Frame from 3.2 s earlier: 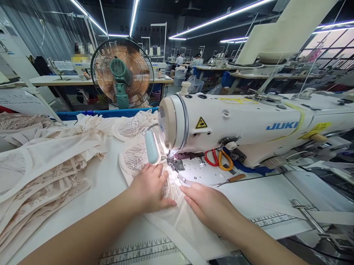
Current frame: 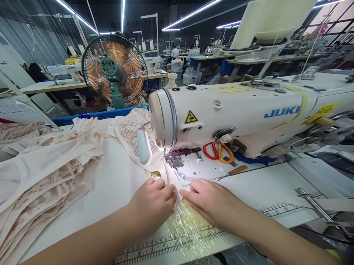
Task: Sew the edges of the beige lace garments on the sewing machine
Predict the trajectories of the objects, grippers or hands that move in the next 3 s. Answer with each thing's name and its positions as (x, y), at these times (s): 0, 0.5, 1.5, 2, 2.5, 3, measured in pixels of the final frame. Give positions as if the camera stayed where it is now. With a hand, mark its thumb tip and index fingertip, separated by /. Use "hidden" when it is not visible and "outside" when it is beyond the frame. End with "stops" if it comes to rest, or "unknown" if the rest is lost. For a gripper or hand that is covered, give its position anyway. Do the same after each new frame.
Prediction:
beige lace bra: (138, 147) (136, 143) (135, 135) (136, 130) (136, 125) (136, 125)
left hand: (172, 208)/(174, 196) (164, 185)/(167, 184) (157, 168)/(164, 163) unknown
right hand: (191, 198)/(185, 198) (186, 189)/(177, 183) (177, 187)/(172, 172) unknown

